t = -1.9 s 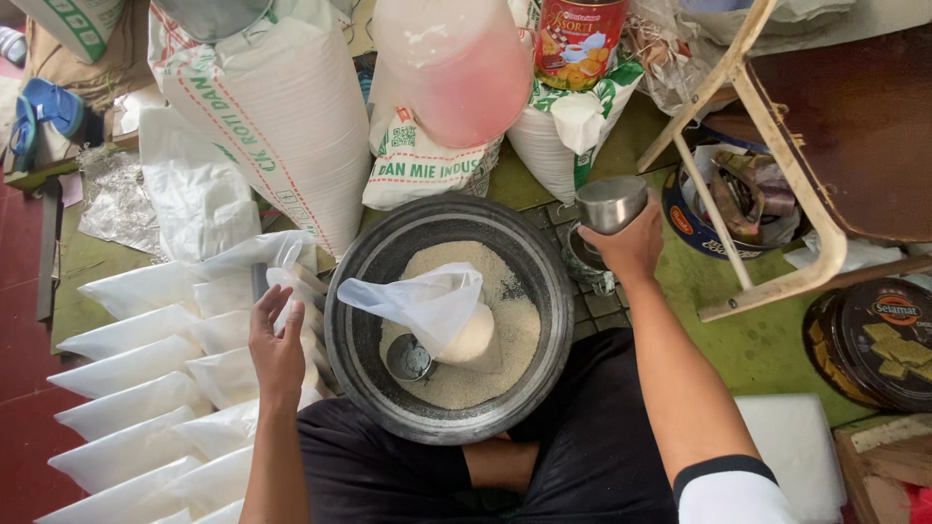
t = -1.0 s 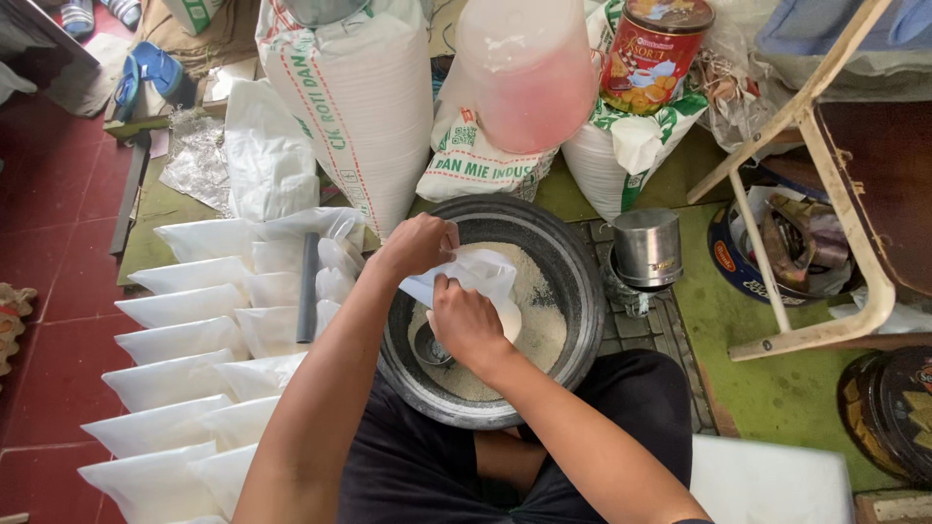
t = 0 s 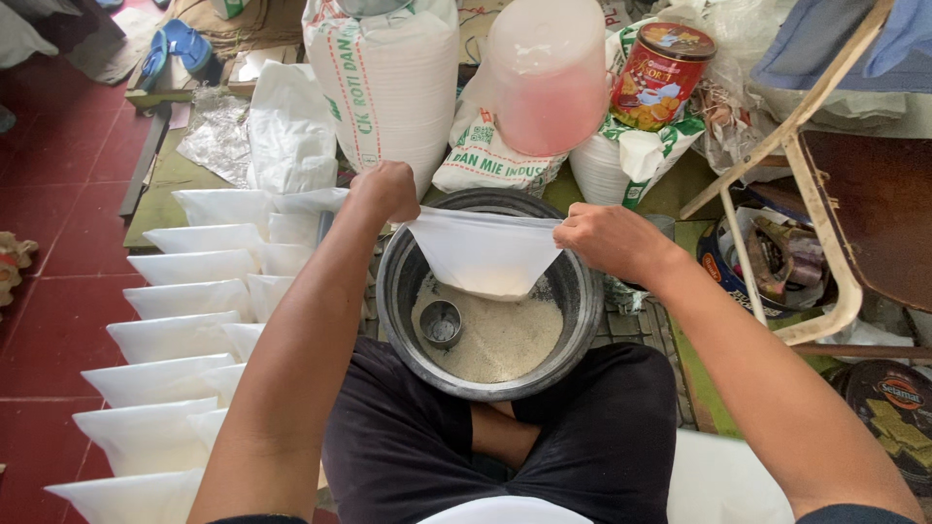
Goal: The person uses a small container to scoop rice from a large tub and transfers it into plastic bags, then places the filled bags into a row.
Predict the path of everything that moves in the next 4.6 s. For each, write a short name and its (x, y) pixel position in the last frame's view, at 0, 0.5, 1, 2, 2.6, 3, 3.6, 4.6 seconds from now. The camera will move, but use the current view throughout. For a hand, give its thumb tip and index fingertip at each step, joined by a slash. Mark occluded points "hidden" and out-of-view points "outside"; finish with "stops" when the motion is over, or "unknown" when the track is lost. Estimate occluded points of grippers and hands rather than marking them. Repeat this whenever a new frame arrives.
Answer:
clear plastic bag of rice: (488, 255) (489, 255) (491, 253) (493, 240) (494, 262) (491, 242) (486, 250) (473, 277)
left hand: (405, 205)/(401, 201) (414, 220)/(412, 216) (411, 227)/(408, 232) (439, 214)/(421, 197) (455, 262)/(451, 250) (440, 242)/(437, 250) (447, 271)/(439, 247) (422, 268)/(421, 265)
right hand: (570, 237)/(576, 247) (571, 221)/(583, 233) (565, 215)/(579, 227) (569, 198)/(571, 202) (547, 282)/(549, 259) (539, 231)/(535, 244) (532, 270)/(536, 251) (526, 269)/(519, 233)

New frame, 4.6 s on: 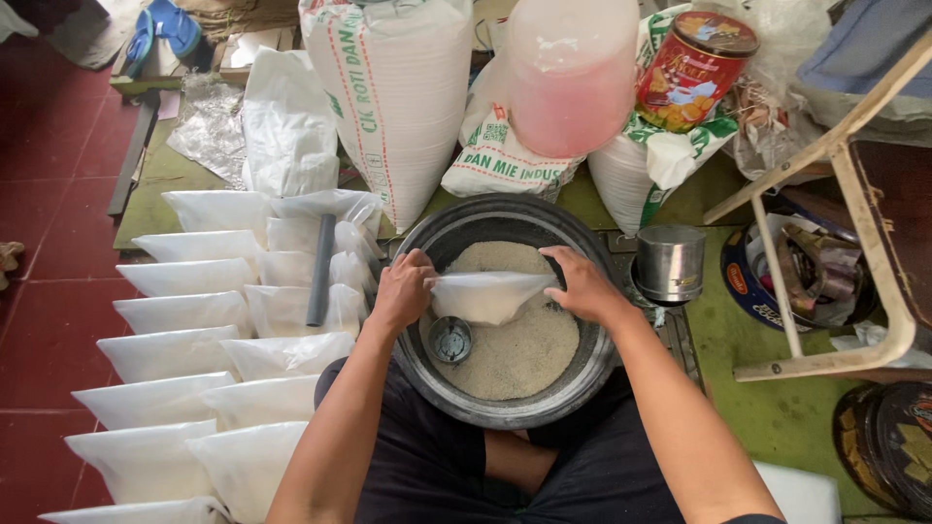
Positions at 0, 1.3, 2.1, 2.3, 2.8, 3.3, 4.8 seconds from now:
clear plastic bag of rice: (489, 295) (510, 291) (521, 269) (508, 269) (267, 369) outside outside
left hand: (434, 285)/(433, 282) (417, 250)/(420, 250) (417, 213)/(426, 218) (397, 214)/(402, 220) (127, 313)/(141, 316) outside (144, 508)/(144, 495)
right hand: (548, 293)/(541, 253) (549, 248)/(547, 255) (619, 229)/(616, 243) (611, 223)/(612, 238) (340, 323)/(362, 330) outside (533, 347)/(546, 324)

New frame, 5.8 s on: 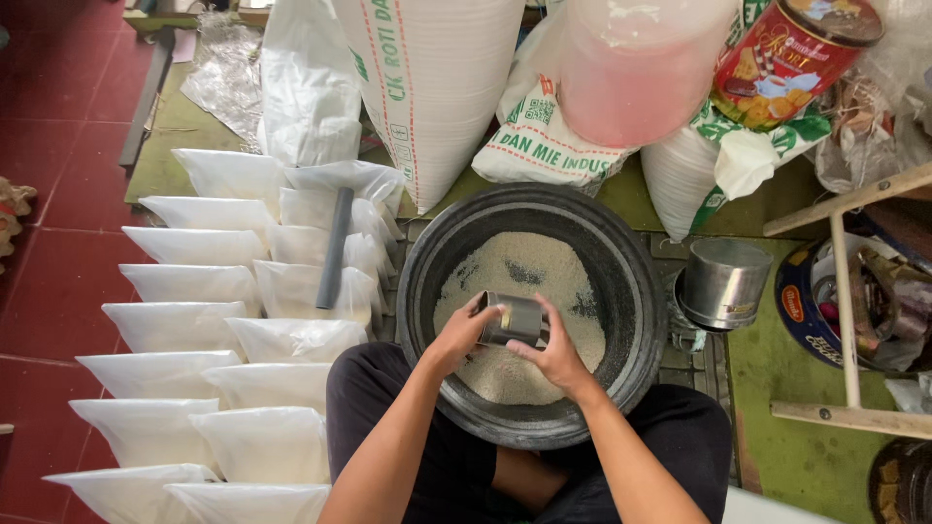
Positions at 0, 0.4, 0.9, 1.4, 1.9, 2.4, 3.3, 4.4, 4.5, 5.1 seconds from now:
small dark metal scoop cup: (513, 320) (470, 276) (299, 227) (307, 229) (304, 240) stops
large black rice tub: (530, 314) (530, 314) (530, 314) (530, 314) (524, 312) (535, 272) (523, 268) (528, 289) stops
left hand: (511, 306)/(489, 294) (433, 268)/(461, 278) (325, 234)/(277, 200) (325, 231)/(274, 210) (421, 285)/(399, 263) (406, 256)/(391, 265) (396, 257)/(382, 262) (414, 260)/(403, 265) (414, 256)/(402, 258) (429, 273)/(394, 239)
right hand: (504, 344)/(538, 296) (513, 344)/(547, 291) (548, 379)/(561, 354) (549, 377)/(559, 353) (627, 339)/(676, 323) (664, 306)/(677, 309) (650, 291)/(667, 299) (646, 301)/(676, 298) (643, 298)/(671, 294) (630, 303)/(669, 283)

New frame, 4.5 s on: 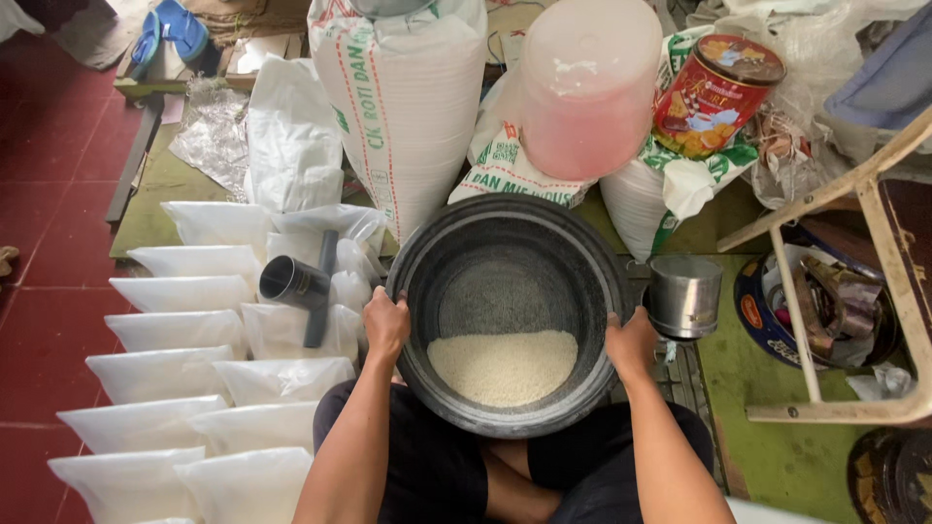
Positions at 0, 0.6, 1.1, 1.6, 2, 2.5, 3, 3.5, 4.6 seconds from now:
large shiny steel cup: (683, 294) (683, 294) (683, 294) (683, 294) (683, 294) (683, 294) (683, 294) (683, 294) (519, 264)
left hand: (400, 291)/(389, 295) (416, 305)/(381, 276) (445, 335)/(421, 302) (443, 334)/(423, 306) (460, 344)/(434, 312) (494, 336)/(457, 316) (488, 358)/(460, 340) (476, 353)/(461, 341) (473, 346)/(461, 346)
right hand: (616, 317)/(641, 312) (603, 321)/(636, 301) (556, 357)/(575, 328) (560, 356)/(577, 334) (555, 360)/(574, 335) (525, 352)/(562, 331) (525, 359)/(555, 330) (591, 336)/(599, 312) (540, 268)/(552, 261)

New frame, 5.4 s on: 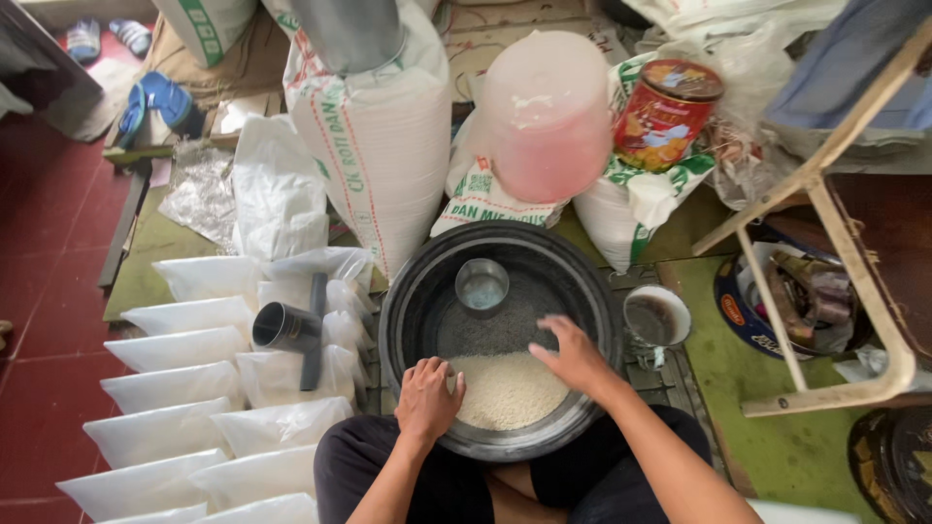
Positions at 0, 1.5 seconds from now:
green and white patterned mug: (655, 319) (544, 327)
right hand: (530, 347)/(536, 325) (546, 372)/(569, 364)

